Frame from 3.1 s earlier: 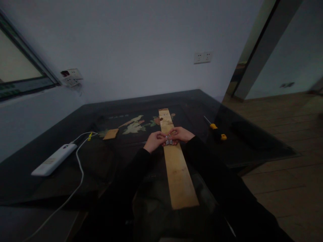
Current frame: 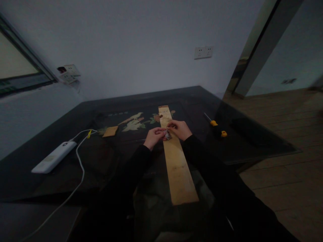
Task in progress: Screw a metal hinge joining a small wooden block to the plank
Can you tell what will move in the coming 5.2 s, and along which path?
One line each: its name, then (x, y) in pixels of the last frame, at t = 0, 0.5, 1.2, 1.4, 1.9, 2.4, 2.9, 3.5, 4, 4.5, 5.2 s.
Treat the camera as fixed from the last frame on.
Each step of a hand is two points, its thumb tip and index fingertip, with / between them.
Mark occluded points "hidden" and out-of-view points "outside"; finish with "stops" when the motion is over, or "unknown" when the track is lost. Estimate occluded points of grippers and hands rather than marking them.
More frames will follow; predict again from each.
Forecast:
right hand: (168, 128)/(167, 128) (170, 130)/(168, 130) (170, 138)/(170, 136) (170, 138)/(171, 136) (169, 139)/(170, 138) (168, 135)/(169, 134) (168, 136)/(168, 135) (167, 135)/(169, 133) (168, 127)/(170, 128) (169, 125)/(168, 126) (163, 137)/(165, 136)

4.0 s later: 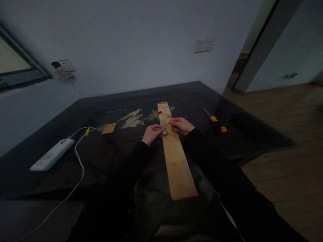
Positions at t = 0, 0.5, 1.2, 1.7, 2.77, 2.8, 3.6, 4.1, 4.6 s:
right hand: (167, 123)/(169, 124) (168, 121)/(167, 122) (162, 133)/(164, 132) (162, 132)/(163, 132) (163, 126)/(165, 126) (164, 124)/(166, 125) (169, 122)/(166, 121) stops

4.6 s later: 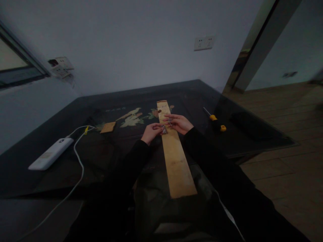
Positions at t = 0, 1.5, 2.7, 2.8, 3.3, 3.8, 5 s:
metal hinge: (165, 130) (165, 131) (165, 133) (165, 133) (163, 130) (137, 125) (100, 138)
left hand: (166, 129)/(163, 126) (167, 129)/(164, 127) (168, 133)/(165, 128) (168, 133)/(165, 128) (166, 130)/(165, 127) (140, 126)/(139, 124) (99, 138)/(101, 134)
right hand: (169, 122)/(166, 117) (165, 121)/(166, 123) (165, 129)/(165, 127) (164, 129)/(165, 128) (165, 119)/(167, 119) (165, 120)/(164, 119) (166, 117)/(166, 119)

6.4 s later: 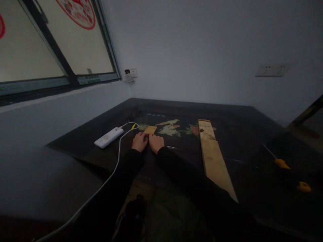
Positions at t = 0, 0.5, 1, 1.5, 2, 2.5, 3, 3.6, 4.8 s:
long wooden plank: (214, 160) (214, 160) (214, 160) (214, 160) (234, 190) (211, 169) (187, 144) (176, 127) (176, 127)
yellow and black screwdriver: (288, 171) (288, 171) (288, 171) (288, 171) (288, 171) (288, 171) (288, 171) (288, 171) (258, 154)
left hand: (147, 139)/(148, 137) (148, 139)/(149, 137) (153, 140)/(155, 137) (167, 145)/(171, 142) (236, 202)/(232, 181) (209, 188)/(205, 173) (188, 172)/(186, 161) (187, 138)/(189, 135) (198, 147)/(197, 141)
right hand: (152, 137)/(151, 137) (151, 138)/(150, 137) (160, 134)/(160, 132) (255, 210)/(243, 183) outside/(242, 211) (229, 238)/(218, 187) (199, 184)/(192, 156) (184, 156)/(180, 139) (268, 163)/(263, 148)

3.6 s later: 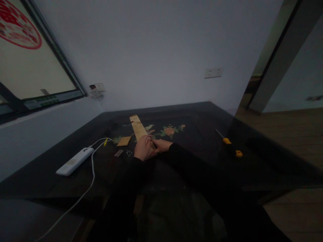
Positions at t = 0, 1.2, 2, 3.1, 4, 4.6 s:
yellow and black screwdriver: (230, 145) (203, 139) (115, 134) hidden (120, 136) (120, 136)
left hand: (149, 141)/(153, 138) (158, 146)/(159, 141) (120, 135)/(118, 136) unknown
right hand: (151, 157)/(148, 142) (205, 144)/(202, 134) (171, 157)/(165, 150) (169, 158)/(164, 153) (171, 143)/(167, 147) (171, 143)/(167, 148)

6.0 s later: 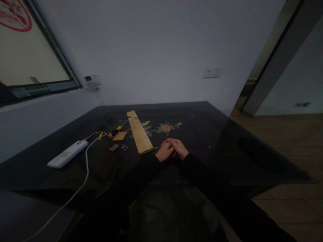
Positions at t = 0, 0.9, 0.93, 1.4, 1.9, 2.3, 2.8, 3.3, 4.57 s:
long wooden plank: (139, 132) (139, 132) (139, 132) (136, 132) (136, 130) (141, 131) (163, 137) (173, 143) (174, 144)
left hand: (175, 146)/(176, 152) (156, 128)/(159, 131) (150, 126)/(153, 128) unknown
right hand: (167, 139)/(163, 144) (169, 131)/(165, 137) (168, 131)/(165, 136) (148, 131)/(148, 131) (137, 133)/(139, 127) (142, 132)/(143, 127) (162, 140)/(162, 134) (176, 148)/(177, 138) (176, 150)/(177, 140)

